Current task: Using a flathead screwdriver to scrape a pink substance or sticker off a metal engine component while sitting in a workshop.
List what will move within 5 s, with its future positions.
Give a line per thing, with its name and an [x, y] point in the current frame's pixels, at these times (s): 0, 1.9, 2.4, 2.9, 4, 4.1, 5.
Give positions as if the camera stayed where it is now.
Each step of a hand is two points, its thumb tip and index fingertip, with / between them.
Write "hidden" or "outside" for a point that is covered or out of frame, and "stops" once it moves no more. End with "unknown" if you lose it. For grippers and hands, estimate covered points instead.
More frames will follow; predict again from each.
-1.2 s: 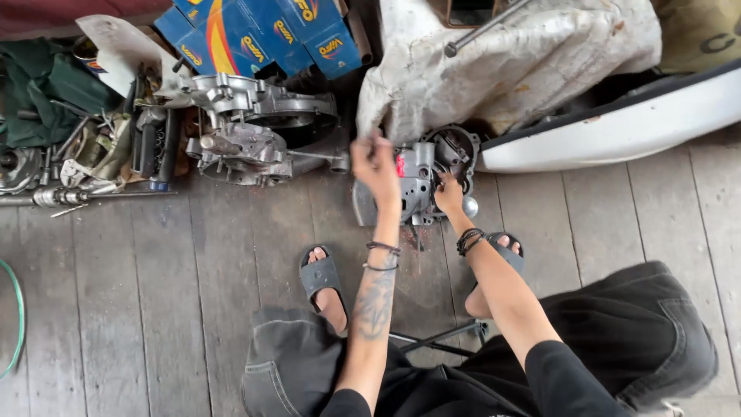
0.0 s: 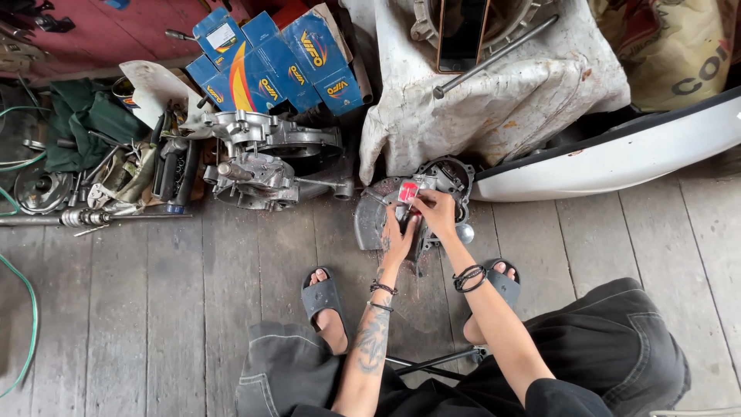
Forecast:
gray metal engine housing with pink sticker: [405, 211] [419, 218] [430, 233] [437, 265] [436, 248] [432, 252] [439, 235]
flathead screwdriver with blue handle: hidden [406, 215] [411, 216] [417, 247] [430, 256] [448, 265] [530, 271]
left hand: [415, 213]/[404, 202] [410, 218]/[398, 211] [413, 227]/[420, 230] [417, 258]/[422, 259] [438, 272]/[430, 266] [459, 279]/[429, 258] [435, 216]/[427, 202]
right hand: [407, 198]/[416, 192] [701, 243]/[644, 211] unknown

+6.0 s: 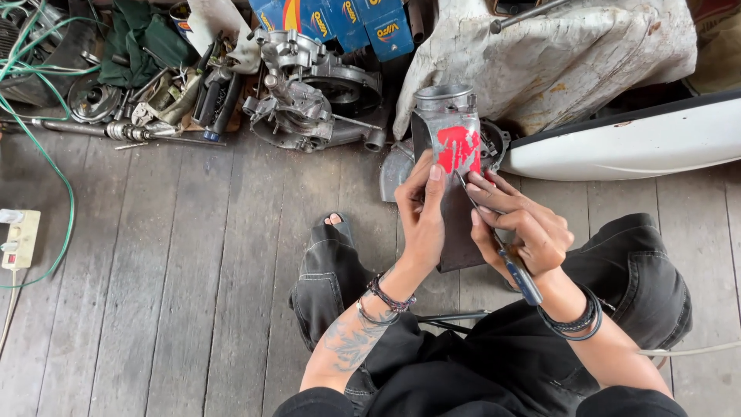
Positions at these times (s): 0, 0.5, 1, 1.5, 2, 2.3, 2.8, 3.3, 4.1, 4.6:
gray metal engine housing with pink sticker: [454, 178] [466, 178] [474, 177] stops
flathead screwdriver with blue handle: [504, 249] [525, 244] [533, 234] [526, 230] [522, 231] [526, 227] stops
left hand: [440, 167]/[467, 177] [452, 164]/[474, 178] [461, 160]/[482, 170] [465, 156]/[489, 158] [461, 157]/[483, 159] [462, 155]/[483, 157] [459, 156]/[480, 157] [460, 153]/[480, 155] [466, 153]/[487, 158] [469, 153]/[489, 158]
right hand: [472, 209]/[477, 220] [491, 201]/[500, 220] [503, 191]/[516, 211] [502, 187]/[508, 206] [499, 185]/[504, 203] [497, 186]/[507, 205] [494, 183]/[503, 201] [494, 185]/[503, 203] [497, 181]/[506, 196] [491, 183]/[501, 201]

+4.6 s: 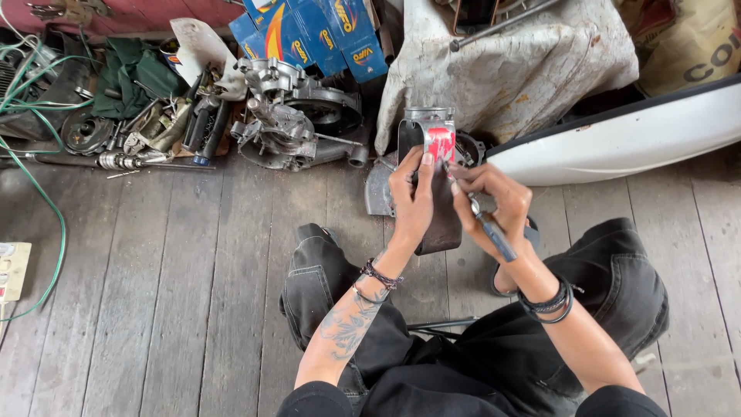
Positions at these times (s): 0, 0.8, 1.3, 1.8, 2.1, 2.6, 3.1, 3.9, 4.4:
gray metal engine housing with pink sticker: [434, 178] [427, 168] [450, 166] [464, 181] [490, 172] [530, 172] [525, 186] [446, 186] [446, 178]
flathead screwdriver with blue handle: [479, 214] [484, 213] [533, 169] [545, 165] [527, 182] [572, 190] [563, 196] [573, 194] [507, 233]
left hand: [428, 154]/[448, 158] [411, 151]/[433, 160] [422, 150]/[429, 139] [450, 160]/[465, 160] [503, 122]/[478, 160] [503, 248]/[489, 189] [483, 176]/[466, 153] [428, 164]/[420, 123] [423, 156]/[422, 118]
right hand: [449, 179]/[460, 195] [461, 178]/[467, 187] [525, 137]/[516, 156] [530, 144]/[520, 129] [482, 204]/[492, 139] [525, 208]/[545, 156] [534, 205]/[534, 168] [534, 172]/[547, 154] [476, 223]/[457, 199]

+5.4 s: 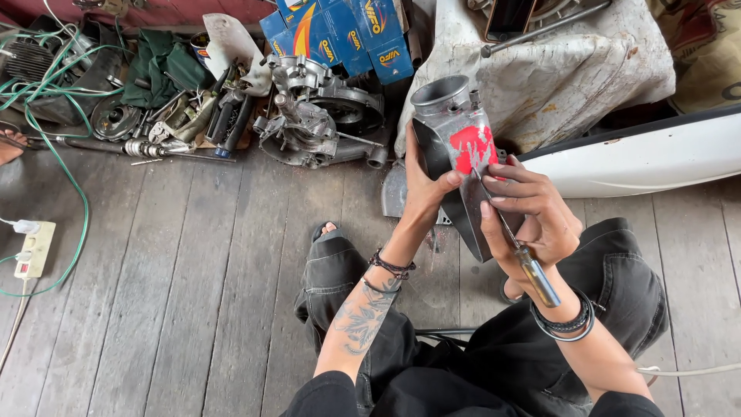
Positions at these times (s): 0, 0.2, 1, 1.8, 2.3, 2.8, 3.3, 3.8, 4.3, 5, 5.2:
gray metal engine housing with pink sticker: [463, 166] [459, 167] [449, 168] [470, 173] [473, 175] [474, 180] [473, 189] [476, 193] [480, 196] [474, 176] [474, 175]
flathead screwdriver with blue handle: [519, 248] [518, 252] [515, 243] [538, 253] [542, 256] [538, 249] [543, 249] [532, 241] [562, 247] [535, 256] [541, 258]
left hand: [464, 177]/[418, 107] [451, 173]/[414, 108] [453, 179]/[401, 124] [468, 174]/[427, 119] [472, 184]/[431, 121] [473, 177]/[425, 135] [476, 160]/[434, 130] [476, 151]/[445, 128] [475, 174]/[447, 134] [472, 177]/[440, 128] [470, 190]/[443, 124]
right hand: [479, 199]/[491, 202] [475, 204]/[486, 215] [475, 201]/[483, 207] [494, 205]/[502, 218] [494, 206]/[504, 226] [497, 198]/[506, 217] [497, 197]/[509, 218] [489, 195]/[500, 209] [525, 213]/[522, 196] [490, 214]/[500, 215] [491, 214]/[502, 223]

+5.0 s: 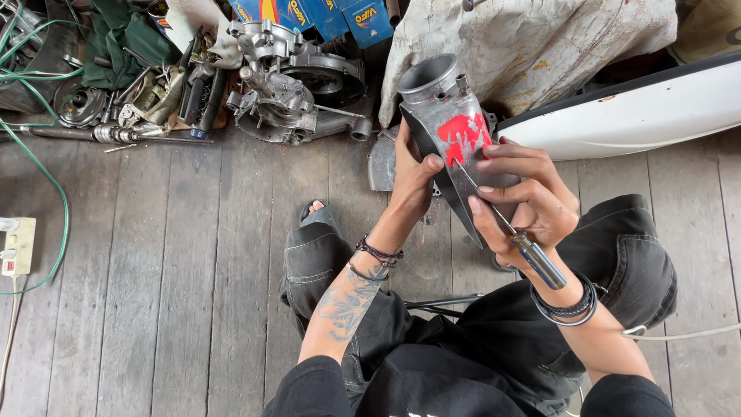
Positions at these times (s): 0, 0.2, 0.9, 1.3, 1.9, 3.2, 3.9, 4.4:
gray metal engine housing with pink sticker: [455, 148] [455, 148] [461, 151] [463, 156] [460, 156] [455, 164] [453, 162] [460, 163]
flathead screwdriver with blue handle: [518, 237] [523, 239] [532, 246] [539, 242] [528, 232] [560, 223] [578, 219] [530, 238]
left hand: [452, 151]/[418, 95] [450, 166]/[420, 91] [478, 192]/[405, 77] [475, 192]/[412, 79] [475, 170]/[415, 81] [462, 156]/[419, 87] [431, 147]/[425, 94] [461, 165]/[428, 88]
right hand: [469, 193]/[480, 194] [470, 193]/[483, 202] [485, 193]/[496, 205] [489, 193]/[499, 206] [487, 178]/[496, 193] [500, 167]/[512, 181] [565, 171]/[525, 149] [491, 193]/[503, 201]

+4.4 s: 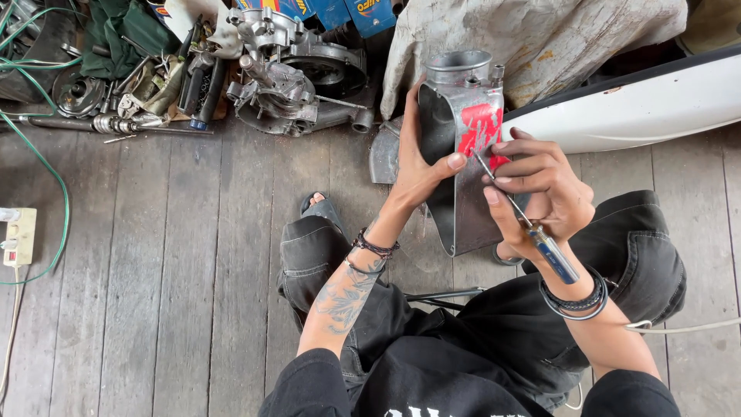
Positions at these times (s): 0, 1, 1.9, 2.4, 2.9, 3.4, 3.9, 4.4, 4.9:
gray metal engine housing with pink sticker: [461, 153] [459, 156] [446, 154] [446, 157] [449, 157] [447, 157] [446, 156] stops
flathead screwdriver with blue handle: [531, 228] [533, 220] [517, 210] [516, 204] [520, 194] [517, 195] [514, 201] [493, 197] [507, 195]
left hand: [462, 155]/[430, 76] [459, 141]/[430, 80] [448, 128]/[416, 78] [449, 130]/[421, 84] [460, 133]/[426, 86] [454, 125]/[427, 92] [451, 122]/[426, 93] [450, 123]/[416, 92] [446, 124]/[416, 96]
right hand: [492, 182]/[504, 191] [491, 170]/[505, 191] [475, 163]/[484, 178] [476, 162]/[486, 172] [492, 148]/[498, 159] [482, 150]/[488, 163] [478, 156]/[482, 169] [473, 150]/[478, 162] [473, 150]/[483, 163]

